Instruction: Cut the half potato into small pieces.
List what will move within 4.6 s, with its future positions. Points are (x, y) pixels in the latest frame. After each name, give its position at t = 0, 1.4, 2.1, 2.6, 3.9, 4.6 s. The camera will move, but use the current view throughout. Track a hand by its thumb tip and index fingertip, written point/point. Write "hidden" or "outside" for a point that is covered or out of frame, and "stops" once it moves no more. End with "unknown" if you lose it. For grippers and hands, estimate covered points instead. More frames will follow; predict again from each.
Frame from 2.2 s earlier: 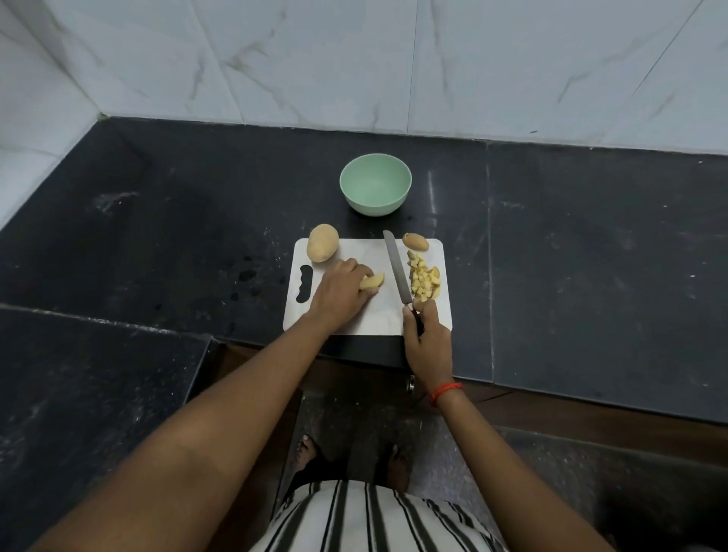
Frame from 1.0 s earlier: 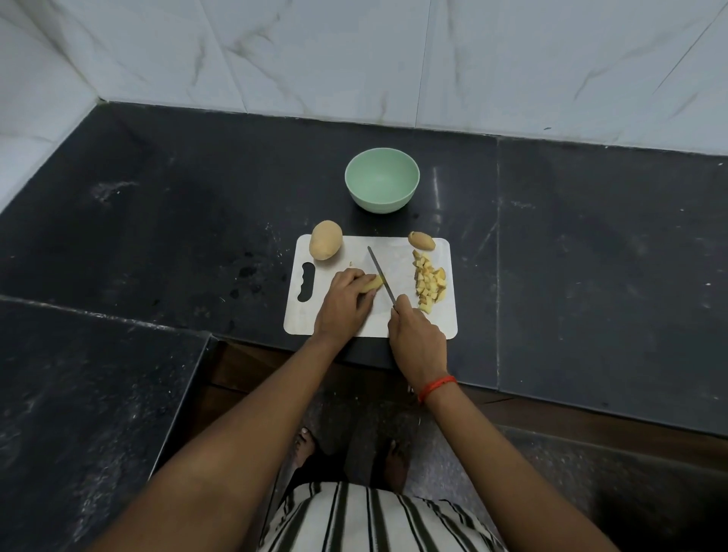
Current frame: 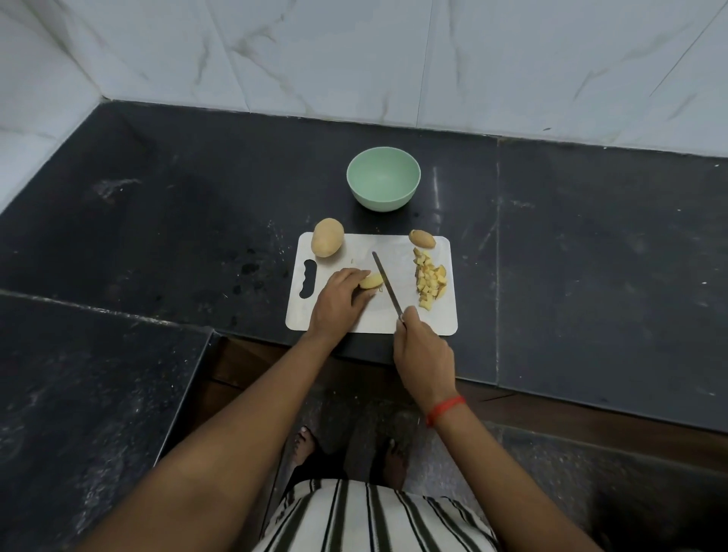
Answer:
kitchen knife: (390, 291) (377, 282) (374, 283) (391, 303) (437, 273) (448, 262)
yellow potato wedge: (371, 280) (373, 281) (373, 281) (373, 281) (374, 281) (389, 282)
left hand: (372, 289)/(366, 273) (369, 289)/(363, 279) (368, 289)/(364, 280) (363, 291)/(357, 274) (379, 299)/(374, 259) (370, 270)/(377, 261)
right hand: (401, 322)/(406, 327) (387, 313)/(390, 312) (385, 320)/(387, 305) (403, 337)/(408, 345) (443, 310)/(450, 320) (447, 300)/(450, 305)

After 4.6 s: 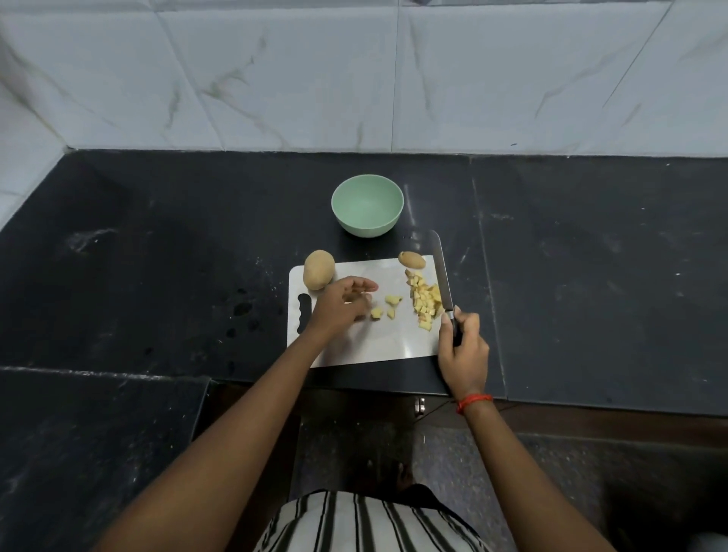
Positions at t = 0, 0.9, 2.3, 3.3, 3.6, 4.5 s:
kitchen knife: (444, 282) (453, 282) (454, 280) (453, 280) (453, 280) (383, 297)
yellow potato wedge: (387, 307) (400, 306) (405, 299) hidden hidden hidden
brown-skinned potato piece: (412, 259) (412, 259) (416, 251) (370, 304) (375, 314) (376, 303)
left hand: (367, 297)/(372, 288) (402, 321)/(396, 293) (413, 250)/(409, 252) (376, 305)/(367, 292) (375, 315)/(376, 295) (374, 311)/(373, 303)
right hand: (447, 320)/(451, 324) (453, 317)/(459, 324) (455, 313)/(460, 322) (454, 313)/(458, 320) (454, 315)/(459, 321) (391, 325)/(396, 326)

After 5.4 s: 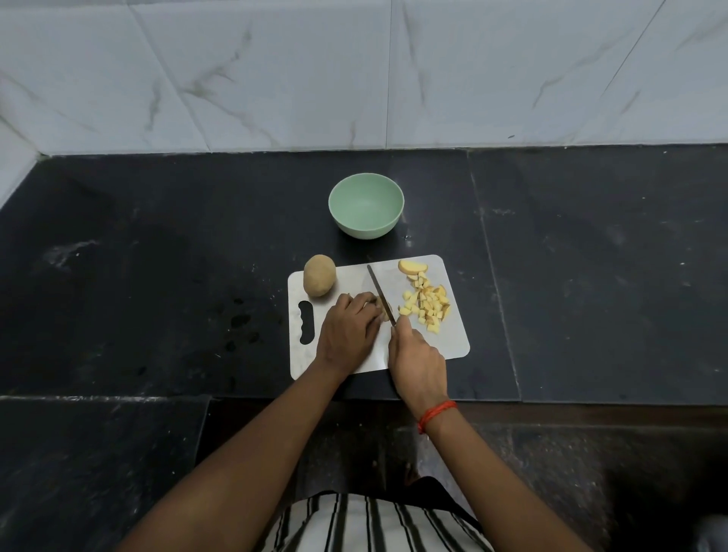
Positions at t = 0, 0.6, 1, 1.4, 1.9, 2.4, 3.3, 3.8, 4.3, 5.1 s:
kitchen knife: (384, 302) (392, 317) (389, 313) (412, 361) (405, 287) (404, 287) (383, 301) (380, 302) (386, 312) (380, 307)
left hand: (376, 313)/(375, 308) (376, 313)/(374, 310) (377, 312)/(372, 310) (377, 315)/(373, 311) (370, 305)/(389, 303) (378, 310)/(367, 319) (377, 314)/(375, 307) stops
right hand: (397, 332)/(399, 330) (409, 357)/(405, 348) (409, 361)/(402, 341) (427, 408)/(433, 407) (417, 320)/(420, 323) (417, 321)/(418, 322) (398, 327)/(405, 331) (399, 333)/(399, 325) (406, 359)/(405, 344) (393, 336)/(396, 325)

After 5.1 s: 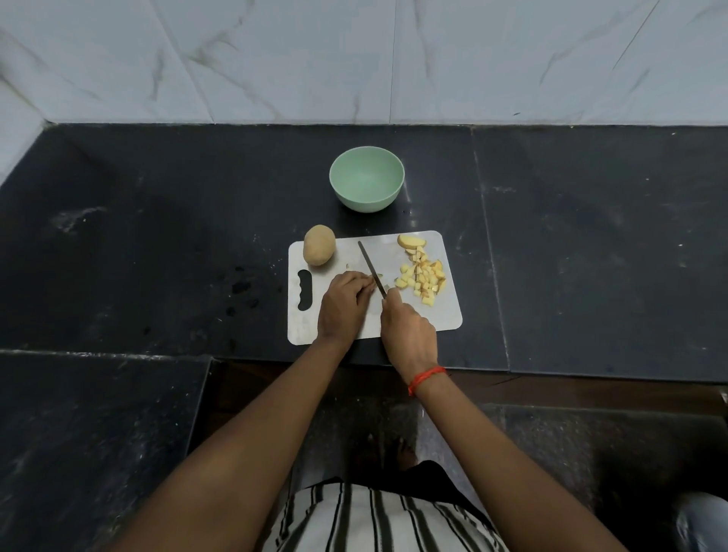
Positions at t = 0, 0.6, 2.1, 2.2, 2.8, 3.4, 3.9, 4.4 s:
kitchen knife: (377, 278) (373, 273) (371, 280) (368, 277) (378, 299) (384, 312) (367, 282) (364, 277)
right hand: (388, 306)/(391, 296) (386, 301)/(385, 283) (382, 305)/(386, 299) (379, 303)/(383, 294) (389, 332)/(393, 328) (396, 347)/(402, 357) (376, 306)/(384, 307) (374, 301)/(380, 295)

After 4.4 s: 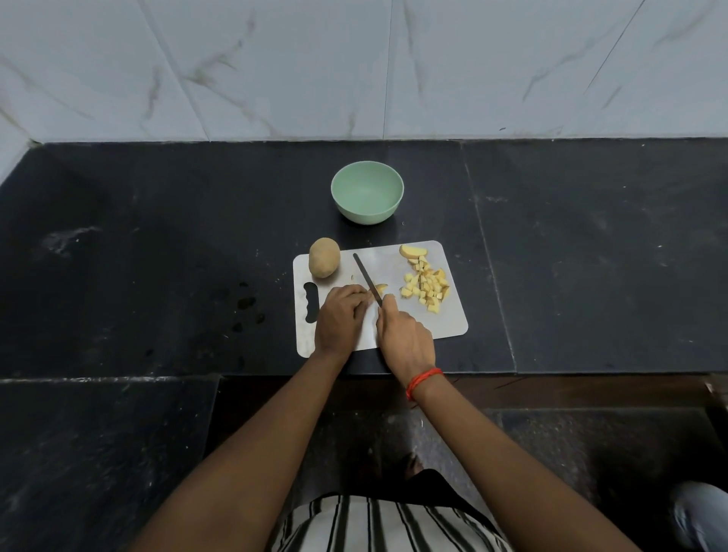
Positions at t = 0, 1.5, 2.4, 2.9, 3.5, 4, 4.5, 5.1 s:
kitchen knife: (372, 287) (428, 278) (458, 265) stops
brown-skinned potato piece: (378, 290) (386, 295) (386, 295) (411, 281) (418, 280) hidden hidden hidden
pale potato slice: (413, 250) (413, 250) (413, 250) (413, 250) (413, 250) (416, 251) (401, 253) (392, 309)
left hand: (363, 299)/(366, 299) (377, 283)/(385, 281) (393, 308)/(385, 279) (404, 298)/(408, 268) (423, 297)/(419, 274) (407, 251)/(421, 241) (395, 263)/(398, 252) (406, 309)/(393, 299)
right hand: (383, 311)/(388, 304) (444, 307)/(448, 312) (465, 295)/(466, 307) stops

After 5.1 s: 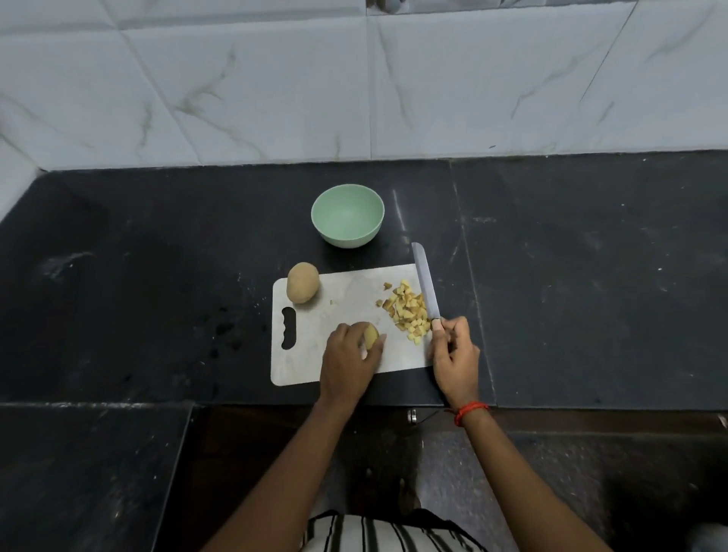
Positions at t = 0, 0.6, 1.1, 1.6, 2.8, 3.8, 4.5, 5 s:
kitchen knife: (428, 293) (412, 300) (370, 320) (370, 324) (369, 323) (371, 326) (386, 336) (379, 319)
left hand: (381, 338)/(370, 326) (377, 345)/(364, 320) (373, 345)/(368, 335) stops
right hand: (437, 325)/(439, 337) (426, 333)/(431, 341) (386, 345)/(393, 352) (385, 347)/(391, 350) (385, 347)/(386, 343) (393, 359)/(386, 338) (403, 368)/(413, 376) (396, 349)/(402, 358)

